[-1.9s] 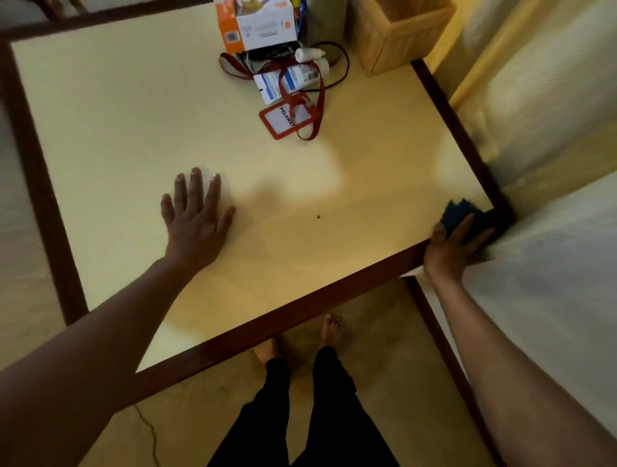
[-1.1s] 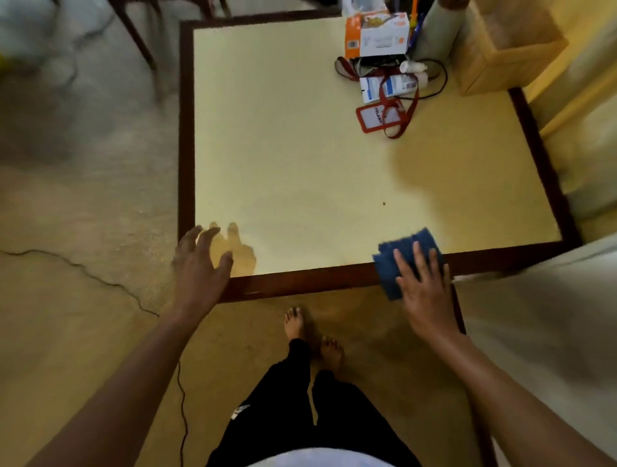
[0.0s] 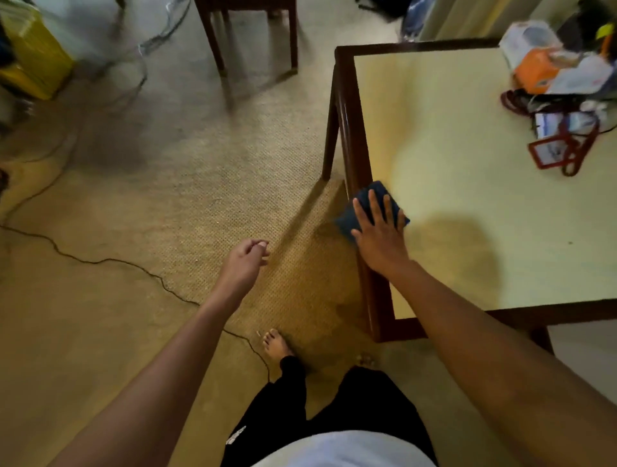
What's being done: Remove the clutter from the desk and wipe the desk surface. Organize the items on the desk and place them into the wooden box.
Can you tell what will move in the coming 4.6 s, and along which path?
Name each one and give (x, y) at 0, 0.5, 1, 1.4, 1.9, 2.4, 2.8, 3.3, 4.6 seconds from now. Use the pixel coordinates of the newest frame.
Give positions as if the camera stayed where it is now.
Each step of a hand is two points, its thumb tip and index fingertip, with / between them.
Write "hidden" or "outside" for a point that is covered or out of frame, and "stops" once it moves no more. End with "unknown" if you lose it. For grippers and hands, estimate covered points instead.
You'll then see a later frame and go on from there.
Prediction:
blue cloth: (372, 213) (373, 174) (350, 74) (347, 45) (391, 16) (427, 72) (424, 92) (418, 94) (418, 94)
black remote control: hidden hidden hidden hidden hidden (599, 25) (599, 25) (599, 25) outside
left hand: (261, 243)/(270, 243) (287, 159)/(293, 161) (309, 40)/(313, 46) outside outside (448, 13)/(454, 17) (456, 26)/(465, 33) outside outside
right hand: (354, 231)/(359, 201) (348, 184)/(364, 152) (335, 71)/(340, 45) (356, 13)/(356, 18) outside (429, 45)/(435, 45) (422, 74)/(437, 80) (584, 9)/(601, 28) outside

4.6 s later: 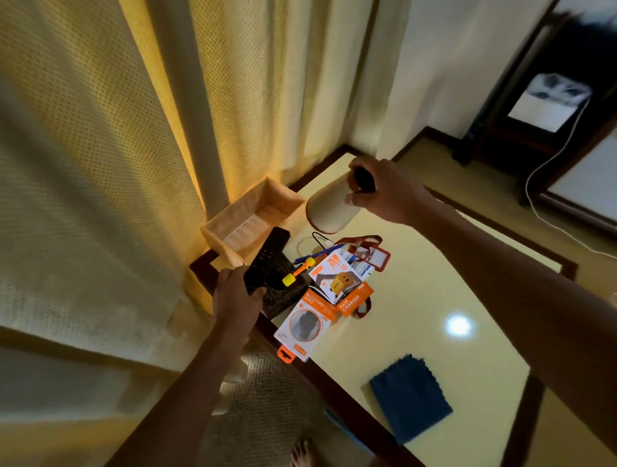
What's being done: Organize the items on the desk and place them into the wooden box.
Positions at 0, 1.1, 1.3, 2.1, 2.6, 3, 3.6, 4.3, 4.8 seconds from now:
beige bottle with brown neck: (337, 202) (547, 290) (559, 289) (555, 266) (569, 264) stops
black remote control: (267, 258) (475, 275) (478, 271) (515, 250) (508, 252) stops
orange and white box with yellow charger picture: (340, 282) (340, 282) (340, 282) (340, 282) (340, 282) (340, 282) (340, 282) (339, 281) (409, 259)
blue pen: (320, 254) (320, 254) (320, 254) (320, 254) (320, 254) (320, 254) (320, 254) (323, 243) (352, 220)
yellow glue stick: (298, 272) (298, 272) (298, 272) (298, 272) (298, 272) (298, 272) (298, 272) (310, 262) (334, 226)
left hand: (263, 288)/(249, 270) (469, 295)/(458, 282) (470, 291)/(460, 281) (500, 260)/(495, 248) (494, 267)/(497, 254) (436, 307)/(443, 299) (293, 298)/(288, 279) (307, 263)/(309, 260) (331, 230)/(333, 225)
right hand: (346, 203)/(352, 168) (557, 278)/(573, 264) (593, 270)/(583, 261) (552, 270)/(583, 253) (566, 284)/(603, 265) (549, 315)/(559, 298) (366, 302)/(370, 278) (346, 293)/(356, 276) (413, 270)/(427, 264)

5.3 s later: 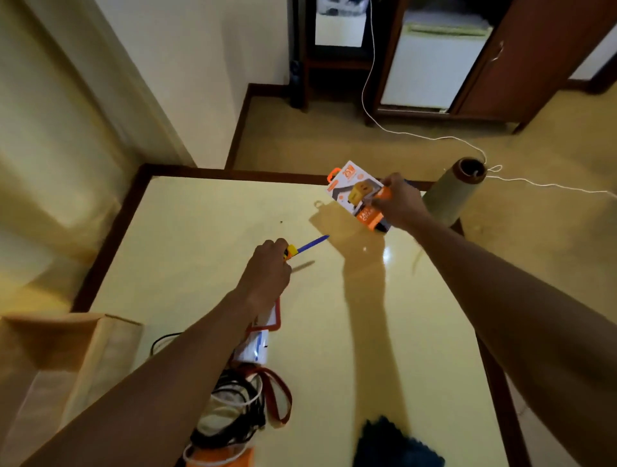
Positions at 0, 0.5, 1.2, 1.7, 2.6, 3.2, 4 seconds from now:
orange and white box with round window: (224, 458) (224, 458) (224, 458) outside (364, 338) (411, 255) (412, 251)
blue pen: (310, 245) (344, 220) stops
yellow glue stick: (290, 251) (330, 222) (349, 244) stops
dark brown tissue box: outside outside outside outside (210, 358) (255, 262) (259, 233)
red lanyard with ID badge: (270, 316) (270, 316) (270, 316) (270, 316) (270, 285) (307, 233) (321, 220)
white and blue tube: (253, 347) (253, 347) (253, 347) (253, 347) (246, 309) (288, 241) (297, 221)
coiled black and white cables: (227, 409) (227, 409) (227, 409) (227, 409) (276, 338) (307, 289) (303, 281)
left hand: (282, 264)/(285, 260) (324, 231)/(317, 213) (214, 322)/(216, 305) outside/(134, 437) (239, 385)/(209, 329) (281, 269)/(255, 235) (247, 263)/(242, 233)
right hand: (367, 198)/(382, 184) (369, 188)/(376, 184) (327, 334)/(324, 310) outside/(226, 454) (339, 371)/(373, 318) (390, 266)/(420, 242) (299, 295)/(292, 263)

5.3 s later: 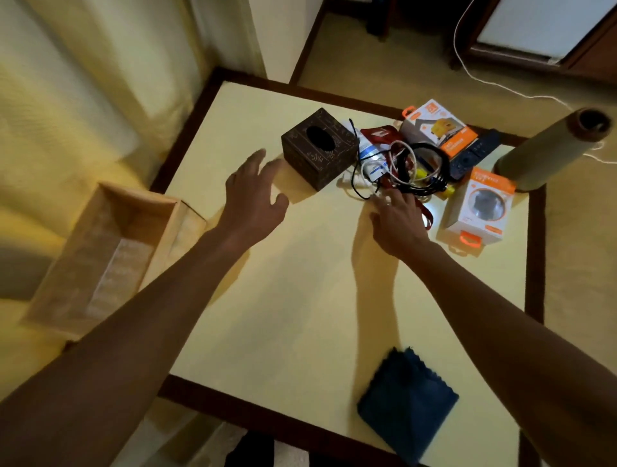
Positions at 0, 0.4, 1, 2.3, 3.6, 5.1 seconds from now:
blue cloth: (407, 403) (407, 403) (404, 358) (339, 298) (328, 295) (382, 361)
wooden box: (114, 260) (114, 260) (147, 212) (207, 165) stops
left hand: (282, 194)/(277, 158) (174, 295)/(144, 257) (175, 265)/(167, 229) (211, 318)/(207, 286) (223, 333)/(216, 298) (222, 335)/(214, 300)
right hand: (375, 217)/(374, 199) (382, 275)/(387, 249) (383, 358)/(400, 334) (318, 301)/(330, 270) (305, 302)/(319, 270) (354, 367)/(370, 331)

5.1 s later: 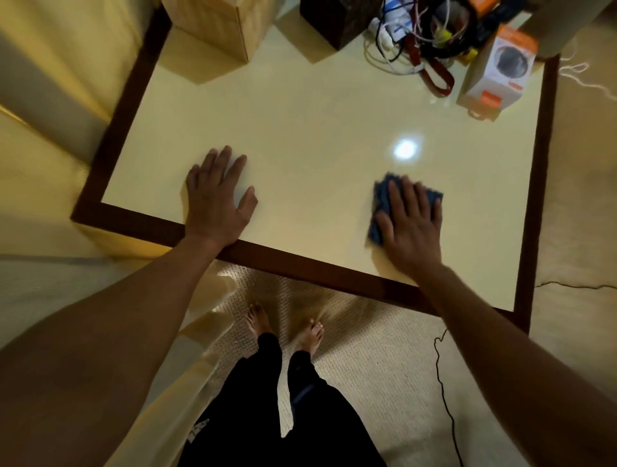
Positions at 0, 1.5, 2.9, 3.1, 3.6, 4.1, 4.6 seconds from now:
blue cloth: (405, 210) (363, 154) (283, 163) (331, 138) (352, 187) (367, 233) (301, 228)
left hand: (249, 189)/(237, 157) (242, 183)/(234, 156) (200, 179)/(181, 148) (200, 177)/(180, 147) (200, 176)/(181, 148) (203, 177)/(183, 150) (165, 181)/(152, 155)
right hand: (381, 213)/(394, 184) (344, 161)/(346, 134) (271, 177)/(261, 147) (315, 152)/(308, 123) (333, 194)/(335, 164) (347, 239)/(354, 207) (289, 236)/(287, 202)

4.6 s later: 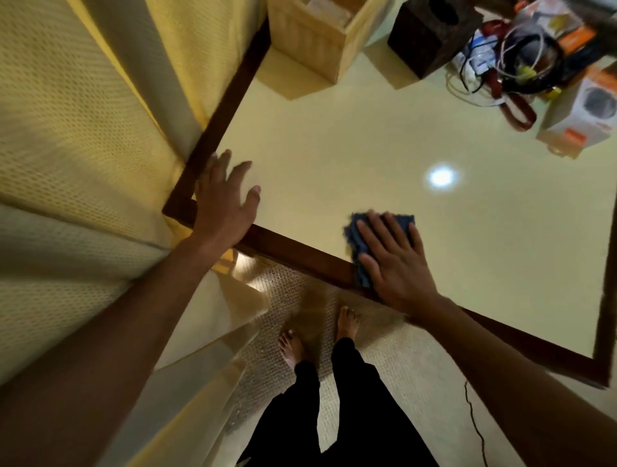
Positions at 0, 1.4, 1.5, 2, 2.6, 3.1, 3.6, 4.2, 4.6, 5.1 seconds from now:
blue cloth: (379, 246) (288, 234) (314, 222) (295, 207) (274, 140) (194, 178) (274, 196) (293, 118) (370, 116) (375, 90)
wooden box: (326, 29) (326, 29) (326, 29) (326, 29) (326, 29) (326, 29) (326, 29) (326, 29) (326, 29) outside
left hand: (254, 188)/(245, 162) (215, 196)/(205, 167) (198, 196)/(187, 171) (165, 187)/(181, 183) (146, 193)/(166, 193) (125, 193)/(140, 192) (151, 188)/(165, 187) (190, 159)/(193, 146) (260, 28)/(252, 38) outside
right hand: (365, 253)/(366, 219) (276, 260)/(265, 225) (305, 241)/(294, 208) (290, 222)/(273, 196) (267, 155)/(256, 131) (176, 196)/(174, 182) (260, 217)/(253, 182) (274, 127)/(275, 101) (354, 124)/(353, 101) (358, 99)/(357, 75)

